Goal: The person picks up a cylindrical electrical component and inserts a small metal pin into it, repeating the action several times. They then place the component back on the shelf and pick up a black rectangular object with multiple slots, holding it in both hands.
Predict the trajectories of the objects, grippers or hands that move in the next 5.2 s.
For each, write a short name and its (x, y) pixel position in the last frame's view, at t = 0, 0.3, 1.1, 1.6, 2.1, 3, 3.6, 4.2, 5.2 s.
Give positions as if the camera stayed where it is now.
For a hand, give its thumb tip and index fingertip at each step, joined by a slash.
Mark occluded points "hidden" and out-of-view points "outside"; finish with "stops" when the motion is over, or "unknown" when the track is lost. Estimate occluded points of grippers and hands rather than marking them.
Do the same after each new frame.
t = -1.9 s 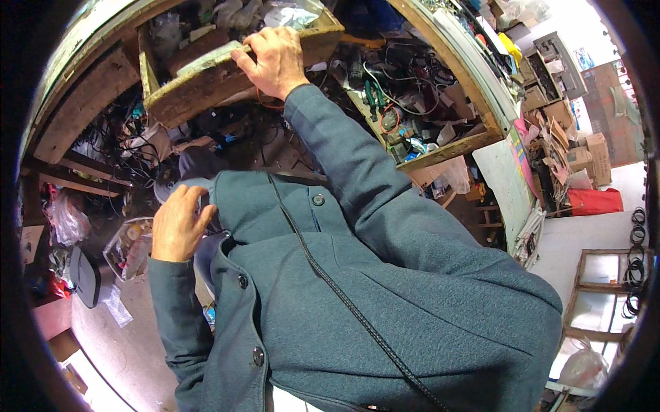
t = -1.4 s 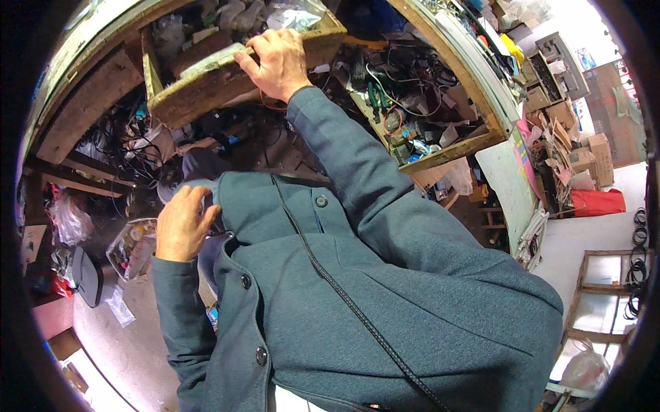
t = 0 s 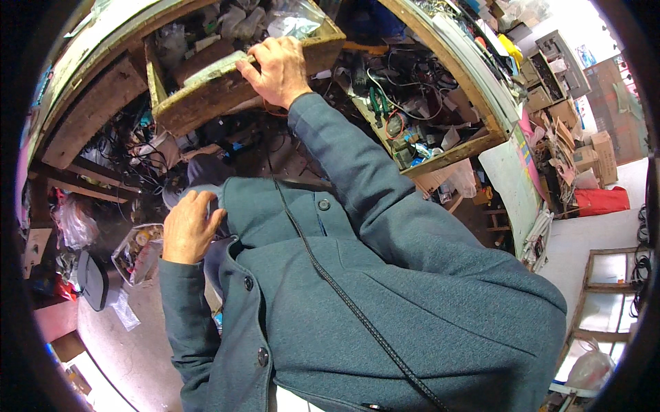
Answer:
blue cylindrical screwdriver bit holder: hidden hidden hidden hidden hidden (370, 51) (184, 35) (172, 51) (197, 54)
clear plastic cap: hidden hidden hidden hidden hidden (364, 75) (199, 54) (201, 31) (190, 34)
left hand: (221, 213)/(211, 199) (221, 212)/(211, 199) (213, 217)/(205, 202) (204, 225)/(196, 199) (204, 239)/(197, 200) (206, 216)/(204, 201) (164, 42)/(171, 40) (174, 47)/(178, 43) (212, 65)/(201, 55)

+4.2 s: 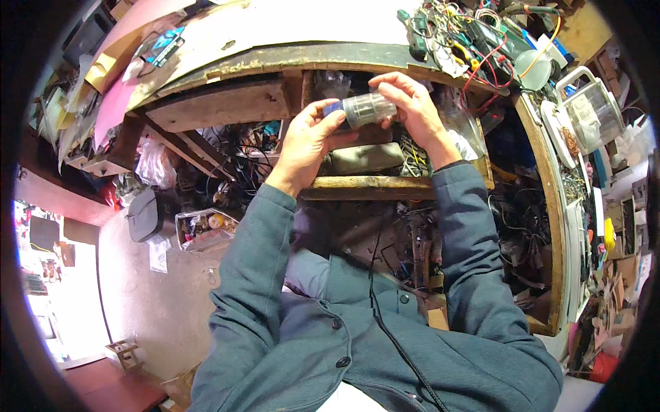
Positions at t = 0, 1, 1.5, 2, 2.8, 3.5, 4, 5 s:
blue cylindrical screwdriver bit holder: (335, 112) (358, 131) (358, 131) (352, 129) (349, 130) (356, 129) (365, 140) (360, 137)
left hand: (339, 111)/(342, 103) (369, 152)/(361, 129) (369, 151)/(361, 130) (363, 148)/(356, 121) (361, 149)/(355, 120) (363, 150)/(357, 127) (363, 157)/(363, 123) (365, 158)/(361, 125)
right hand: (382, 90)/(370, 84) (360, 125)/(357, 97) (365, 122)/(363, 80) (379, 114)/(374, 88) (369, 125)/(361, 98) (362, 103)/(360, 96) (367, 90)/(364, 83) (370, 108)/(368, 102)

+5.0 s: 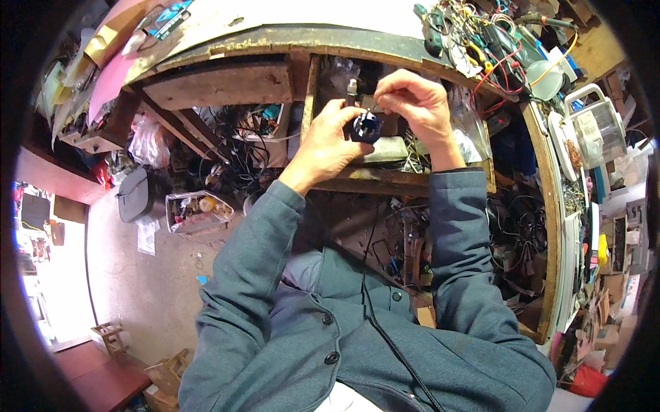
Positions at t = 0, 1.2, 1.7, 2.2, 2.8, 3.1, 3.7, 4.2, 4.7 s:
blue cylindrical screwdriver bit holder: (365, 128) (375, 141) (376, 143) (375, 142) (375, 142) (374, 144) (374, 144) (371, 139) (386, 134)
black screwdriver handle with metal chuck: (352, 97) (366, 109) (369, 109) (367, 108) (367, 108) (367, 109) (367, 109) (363, 105) (377, 105)
thin metal screwdriver bit: (373, 107) (373, 96) (377, 93) (381, 88) (376, 90) (377, 91) (377, 91) (373, 89) (401, 81)
left hand: (368, 149)/(367, 115) (377, 158)/(381, 126) (375, 159)/(380, 127) (377, 158)/(381, 127) (374, 160)/(379, 127) (373, 161)/(380, 128) (372, 160)/(378, 127) (370, 158)/(376, 124) (383, 156)/(387, 126)
right hand: (379, 98)/(378, 92) (378, 90)/(375, 87) (380, 87)/(378, 84) (390, 77)/(387, 76) (381, 86)/(378, 80) (382, 85)/(381, 82) (383, 84)/(381, 81) (378, 82)/(376, 80) (416, 69)/(413, 75)

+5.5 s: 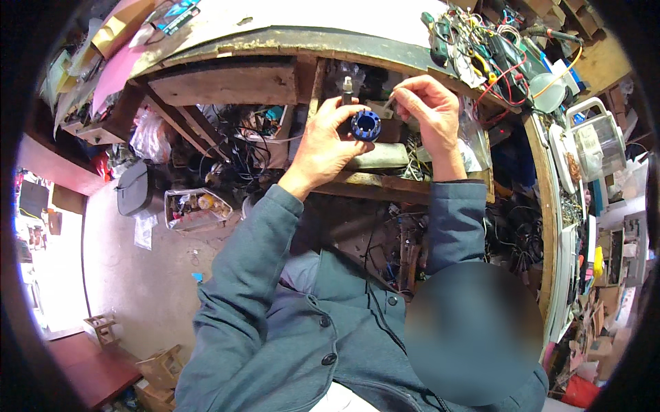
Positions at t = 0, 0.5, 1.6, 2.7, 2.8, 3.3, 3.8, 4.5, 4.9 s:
blue cylindrical screwdriver bit holder: (365, 126) (367, 129) (362, 133) (377, 143) (373, 144) (374, 146) (379, 150) (377, 146) (378, 151)
black screwdriver handle with metal chuck: (346, 94) (350, 97) (349, 101) (370, 109) (367, 109) (370, 109) (373, 111) (371, 107) (388, 92)
thin metal screwdriver bit: (390, 100) (374, 112) hidden hidden hidden hidden hidden hidden hidden
thin metal screwdriver bit: hidden hidden hidden (388, 92) (384, 93) (384, 94) (386, 90) (380, 80) (373, 68)
left hand: (372, 148)/(369, 112) (369, 150)/(365, 117) (365, 149)/(361, 117) (372, 155)/(376, 128) (372, 157)/(375, 129) (371, 159)/(374, 131) (377, 169)/(383, 135) stops
right hand: (398, 93)/(398, 89) (381, 104)/(381, 99) (375, 111)/(375, 106) (392, 94)/(389, 84) (388, 96)/(386, 87) (391, 89)/(388, 86) (385, 95)/(379, 88) (378, 100)/(374, 92) (387, 87)/(379, 85)

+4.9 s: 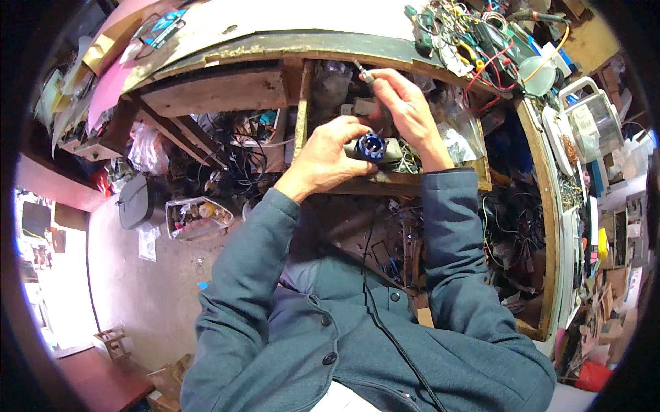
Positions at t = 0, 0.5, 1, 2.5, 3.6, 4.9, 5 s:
blue cylindrical screwdriver bit holder: (370, 147) (369, 143) (343, 116) (369, 145) (356, 139) stops
black screwdriver handle with metal chuck: (375, 89) (391, 84) (394, 91) (365, 107) (352, 102) (357, 104) (357, 104)
thin metal screwdriver bit: (359, 66) (350, 85) hidden (388, 84) hidden hidden hidden
left hand: (368, 167)/(370, 133) (370, 162)/(372, 134) (356, 135)/(345, 111) (368, 166)/(366, 133) (365, 154)/(357, 118) (363, 157)/(358, 126) (363, 156)/(357, 126)
right hand: (374, 84)/(366, 82) (386, 85)/(391, 72) (386, 91)/(391, 83) (395, 74)/(391, 75) (359, 127)/(357, 119) (372, 95)/(372, 84) (371, 96)/(372, 85)

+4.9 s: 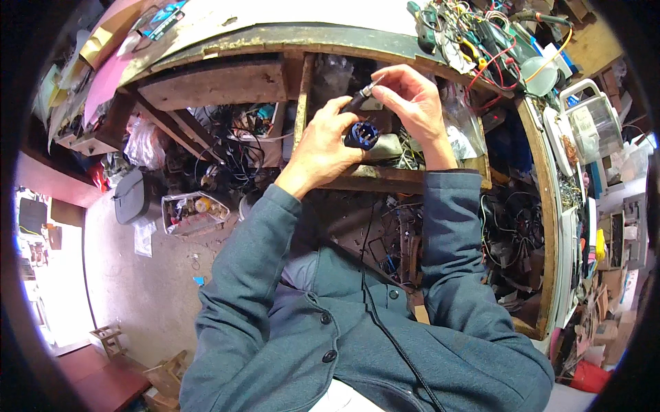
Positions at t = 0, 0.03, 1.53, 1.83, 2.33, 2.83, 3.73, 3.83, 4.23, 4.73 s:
thin metal screwdriver bit: (378, 79) (379, 79) (358, 114) hidden hidden hidden hidden hidden hidden hidden
thin metal screwdriver bit: hidden hidden hidden hidden (360, 113) (384, 83) (380, 82) (378, 83) (387, 83) (359, 116)
right hand: (375, 90)/(375, 79) (374, 91)/(374, 79) (359, 116)/(358, 109) (360, 123)/(356, 114) (366, 107)/(366, 101) (397, 75)/(396, 73) (377, 91)/(375, 77) (379, 88)/(375, 77) (397, 79)/(396, 72) (364, 120)/(365, 111)

